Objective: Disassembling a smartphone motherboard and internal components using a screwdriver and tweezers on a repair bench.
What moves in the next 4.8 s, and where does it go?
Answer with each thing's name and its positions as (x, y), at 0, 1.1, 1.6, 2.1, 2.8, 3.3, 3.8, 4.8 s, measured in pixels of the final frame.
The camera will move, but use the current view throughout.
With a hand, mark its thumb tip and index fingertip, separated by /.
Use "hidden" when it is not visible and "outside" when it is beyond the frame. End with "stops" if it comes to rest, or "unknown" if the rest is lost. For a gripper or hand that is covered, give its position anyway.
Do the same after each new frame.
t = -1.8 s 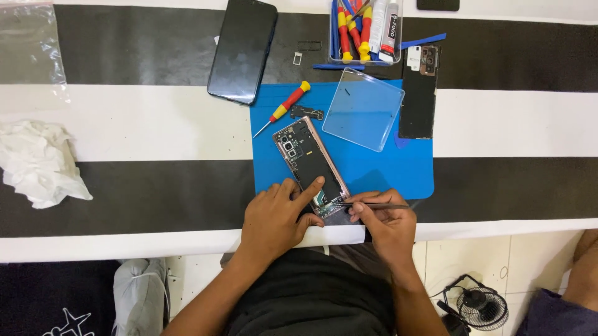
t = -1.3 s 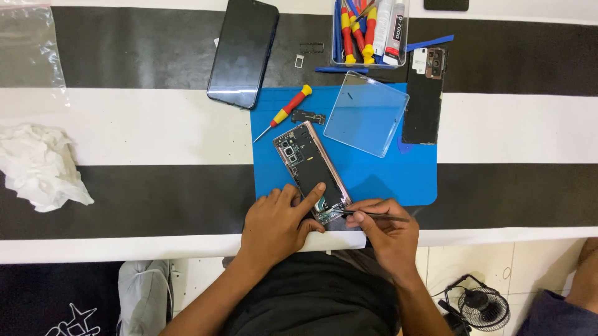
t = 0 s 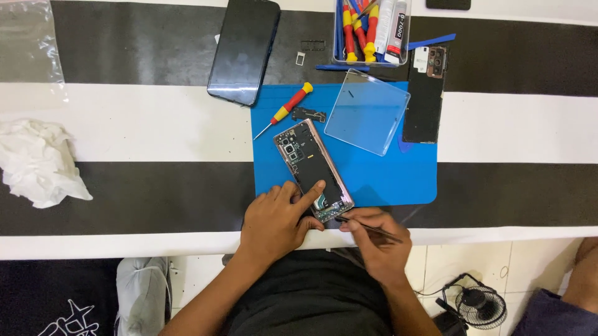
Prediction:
metal tweezers: (369, 229) (364, 226) (374, 226) (378, 223) (393, 209) (389, 209) (388, 213) (393, 205)
left hand: (324, 219)/(323, 182) (324, 219)/(323, 182) (322, 222)/(318, 179) (314, 212)/(318, 185) (319, 200)/(336, 171) (295, 154)/(310, 137) (293, 151)/(304, 139) (294, 147)/(303, 141)
right hand: (353, 222)/(354, 221) (344, 220)/(347, 228) (354, 223)/(357, 225) (363, 218)/(367, 220) (380, 204)/(386, 206) (374, 205)/(379, 204) (371, 208)/(376, 206) (378, 201)/(384, 197)

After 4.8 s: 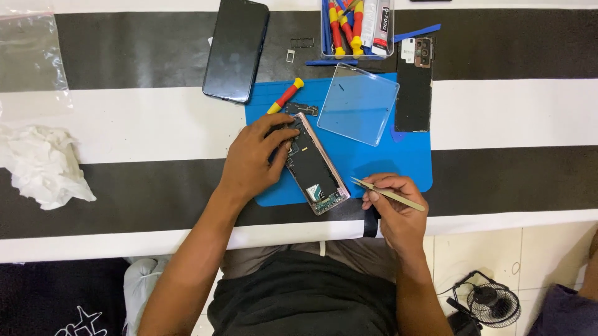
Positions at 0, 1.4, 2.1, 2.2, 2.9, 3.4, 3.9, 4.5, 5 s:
opened pink smartphone: (311, 164) (312, 169) (296, 173) (297, 172) (294, 175) (297, 173) (300, 172) stops
metal tweezers: (389, 194) (400, 196) (395, 143) (394, 144) (364, 165) (365, 160) (364, 159) (354, 155) (338, 154)
left hand: (288, 141)/(296, 134) (296, 190)/(325, 157) (296, 199)/(290, 150) (287, 200)/(278, 152) (276, 201)/(270, 159) (284, 194)/(275, 160) (289, 196)/(280, 160) (292, 193)/(280, 162) (292, 197)/(287, 161)
right hand: (373, 192)/(379, 187) (383, 194)/(387, 187) (374, 144)/(378, 139) (374, 145)/(376, 141) (347, 162)/(350, 164) (350, 158)/(353, 160) (348, 158)/(348, 157) (336, 156)/(336, 154) (326, 155)/(328, 150)

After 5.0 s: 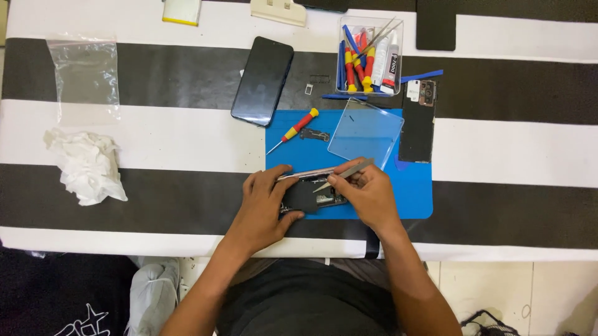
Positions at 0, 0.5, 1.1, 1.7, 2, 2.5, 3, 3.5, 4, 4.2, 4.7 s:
metal tweezers: (343, 175) (361, 175) (317, 188) (396, 181) (393, 182) (385, 181) (380, 179) (356, 186) stops
red and yellow screwdriver: (295, 129) (295, 129) (295, 129) (295, 129) (295, 129) (295, 129) (295, 129) (295, 129) (298, 132) (313, 135) (319, 143)
left hand: (299, 211)/(298, 178) (297, 181)/(299, 171) (290, 171)/(286, 139) (280, 220)/(263, 175) (274, 211)/(265, 166) (273, 209)/(271, 168) (278, 208)/(286, 186) (278, 208)/(286, 187) (276, 207)/(282, 182) (275, 208)/(277, 175) (275, 207)/(278, 176)
right hand: (332, 175)/(335, 171) (350, 167)/(353, 165) (314, 188)/(318, 181) (394, 187)/(438, 159) (390, 190)/(438, 164) (386, 189)/(438, 162) (375, 188)/(420, 161) (388, 182)/(413, 162) (315, 124)/(308, 115) (330, 136)/(325, 126) (327, 143)/(331, 132)

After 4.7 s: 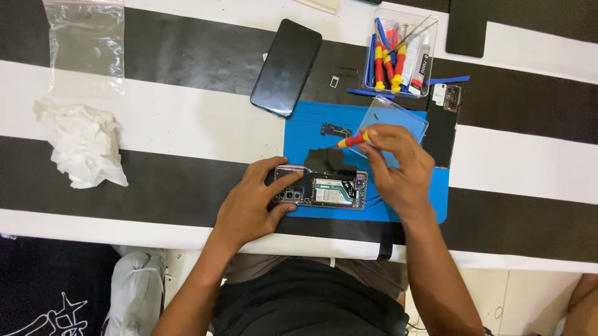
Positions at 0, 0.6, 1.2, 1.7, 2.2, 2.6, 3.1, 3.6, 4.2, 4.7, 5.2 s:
red and yellow screwdriver: (350, 142) (346, 167) (314, 162) (317, 160) (308, 163) (304, 169) (302, 166) (302, 162) (302, 163) (296, 163) (297, 162)
left hand: (291, 205)/(299, 174) (293, 205)/(295, 166) (289, 205)/(290, 162) (290, 205)/(290, 162) (289, 206)/(289, 163) (288, 207)/(289, 163) (299, 167)/(309, 164) (303, 174)/(296, 163) (303, 173)/(294, 166) (309, 174)/(311, 163) (299, 165)/(305, 161)
right hand: (359, 143)/(368, 132) (348, 171)/(367, 151) (319, 165)/(332, 150) (322, 162)/(339, 148) (309, 167)/(316, 155) (297, 174)/(302, 167) (295, 168)/(293, 164) (294, 165)/(297, 166) (293, 169)/(296, 169) (289, 168)/(290, 168) (286, 169)/(289, 166)

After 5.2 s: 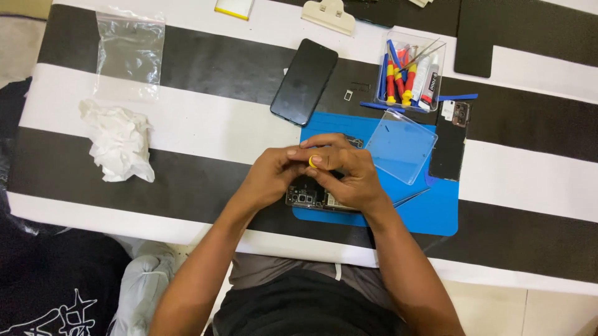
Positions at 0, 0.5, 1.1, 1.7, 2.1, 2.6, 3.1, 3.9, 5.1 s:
metal tweezers: (407, 197) (407, 197) (407, 197) (407, 197) (407, 197) (399, 205) (381, 189) (328, 176) (324, 171)
red and yellow screwdriver: (313, 164) (315, 166) (313, 166) (317, 167) (300, 166) (267, 163) (266, 165) (271, 167) (272, 166)
left hand: (315, 169)/(320, 165) (313, 175)/(313, 164) (318, 180)/(314, 162) (319, 176)/(324, 157) (312, 178)/(319, 159) (273, 166)/(269, 150) (274, 167)/(268, 153) (280, 166)/(270, 159) (281, 166)/(273, 159)
right hand: (304, 169)/(307, 165) (306, 171)/(308, 166) (305, 170)/(307, 166) (312, 171)/(312, 167) (322, 172)/(327, 147) (412, 215)/(406, 197) (393, 201)/(382, 191) (336, 174)/(325, 177) (330, 176)/(321, 174)

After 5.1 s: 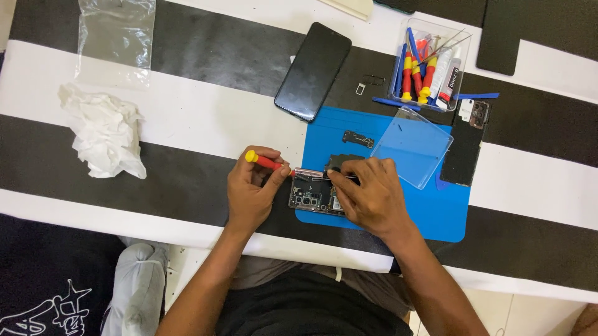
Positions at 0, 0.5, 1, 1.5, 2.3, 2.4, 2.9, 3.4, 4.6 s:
metal tweezers: (335, 177) (336, 178) (336, 176) (335, 177) (377, 161) (381, 161) (403, 174) stops
red and yellow screwdriver: (276, 166) (276, 167) (275, 166) (275, 167) (261, 167) (265, 169) (271, 173) (289, 176) (292, 173)
left hand: (285, 167)/(277, 158) (286, 167)/(277, 158) (285, 167)/(277, 158) (287, 167)/(277, 158) (272, 171)/(266, 151) (278, 174)/(271, 153) (286, 180)/(279, 154) (299, 178)/(295, 161) (290, 169)/(303, 166)
right hand: (338, 178)/(328, 176) (337, 178)/(324, 173) (339, 179)/(329, 174) (337, 178)/(329, 178) (376, 162)/(371, 154) (373, 160)/(370, 148) (320, 154)/(312, 126) (289, 185)/(281, 165) (298, 174)/(291, 178)

